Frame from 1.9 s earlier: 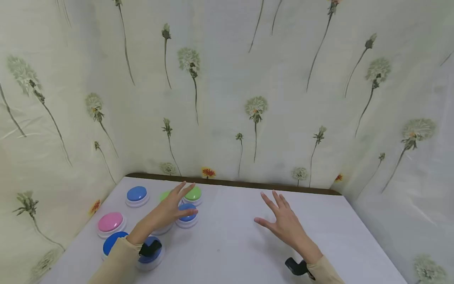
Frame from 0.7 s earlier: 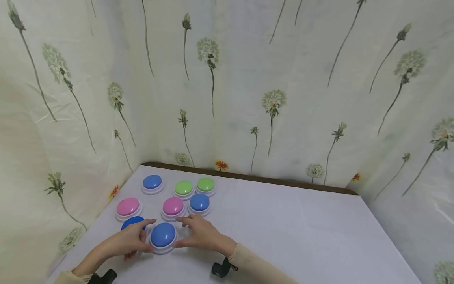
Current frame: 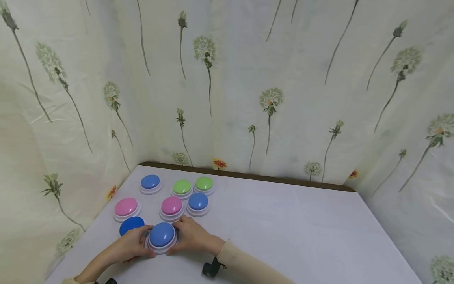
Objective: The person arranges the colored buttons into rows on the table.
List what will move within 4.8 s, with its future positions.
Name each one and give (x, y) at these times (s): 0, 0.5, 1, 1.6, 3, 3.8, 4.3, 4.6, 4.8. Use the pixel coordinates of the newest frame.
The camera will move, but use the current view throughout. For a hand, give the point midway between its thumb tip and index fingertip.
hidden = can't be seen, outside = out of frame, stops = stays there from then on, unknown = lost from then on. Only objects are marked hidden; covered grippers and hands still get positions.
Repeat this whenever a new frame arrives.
light blue button with white base: (162, 236) (165, 235) (184, 231) (220, 227) (244, 197) (241, 199) stops
left hand: (168, 237) (171, 236) (189, 232) (222, 227) (247, 199) (244, 200) stops
right hand: (179, 235) (182, 233) (201, 230) (237, 228) (258, 200) (255, 201) stops

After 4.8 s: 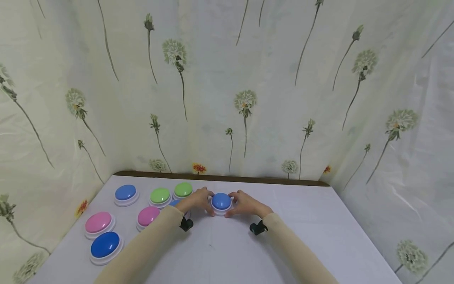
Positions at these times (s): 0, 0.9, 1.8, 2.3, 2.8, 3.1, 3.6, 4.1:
left hand: (224, 202) (220, 198) (199, 233) (187, 237) (178, 223) (180, 219) (185, 216) (185, 214)
right hand: (235, 203) (236, 199) (219, 219) (217, 223) (204, 215) (195, 213) (192, 210) (191, 210)

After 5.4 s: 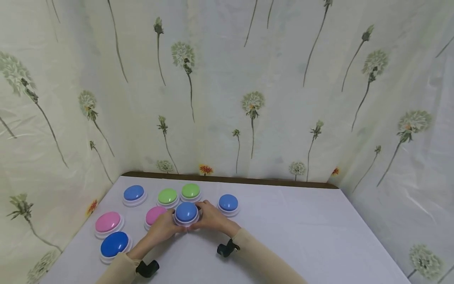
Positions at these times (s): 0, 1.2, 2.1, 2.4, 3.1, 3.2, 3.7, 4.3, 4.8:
light blue button with white base: (187, 214) (237, 212) (258, 216) (257, 213) (258, 207) stops
left hand: (194, 217) (241, 216) (262, 221) (260, 220) (261, 212) (260, 211) (259, 208) (259, 222) (235, 240)
right hand: (201, 213) (251, 215) (271, 217) (270, 215) (270, 209) (270, 208) (268, 207) (269, 205) (248, 226)

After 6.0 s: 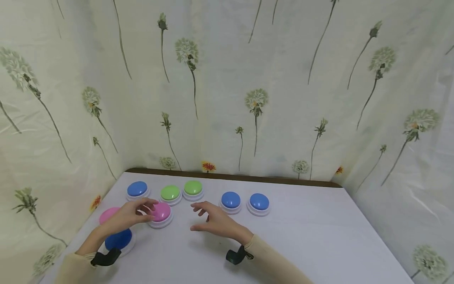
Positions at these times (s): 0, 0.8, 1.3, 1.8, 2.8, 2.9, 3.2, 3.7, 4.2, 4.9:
pink button with white base: (160, 214) (160, 214) (160, 214) (161, 216) (194, 222) (201, 225) (224, 230) (261, 238) (283, 237) (287, 236)
left hand: (168, 208) (165, 211) (166, 214) (168, 216) (199, 222) (205, 225) (228, 229) (264, 238) (284, 237) (284, 241)
right hand: (202, 214) (183, 212) (175, 213) (176, 215) (211, 223) (218, 225) (240, 231) (275, 239) (296, 237) (301, 238)

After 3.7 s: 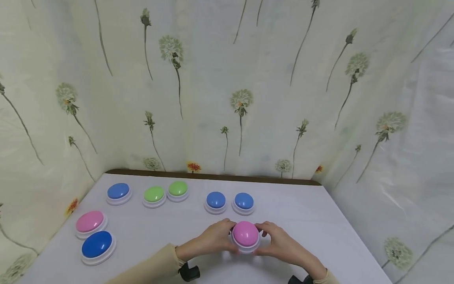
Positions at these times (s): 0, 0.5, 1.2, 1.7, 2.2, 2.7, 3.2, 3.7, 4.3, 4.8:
pink button with white base: (245, 236) (267, 234) (271, 233) (275, 223) (273, 211) (271, 208) stops
left hand: (248, 236) (268, 234) (268, 238) (272, 231) (274, 227) (275, 226) (273, 225) (248, 257) (198, 256) (176, 216)
right hand: (260, 236) (280, 233) (284, 234) (289, 225) (289, 214) (288, 210) (284, 208) (244, 228) (217, 237) (197, 217)

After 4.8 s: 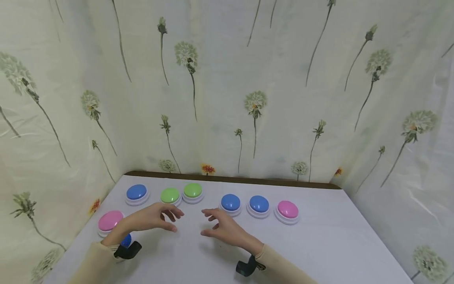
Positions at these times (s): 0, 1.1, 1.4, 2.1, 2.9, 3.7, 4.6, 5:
green button with white base: (170, 196) (170, 196) (169, 197) (169, 201) (180, 206) (235, 228) (307, 252) (313, 250)
left hand: (191, 218) (173, 201) (175, 199) (175, 202) (185, 210) (240, 229) (306, 253) (311, 251)
right hand: (211, 219) (186, 208) (186, 204) (185, 205) (196, 208) (250, 231) (320, 257) (327, 255)

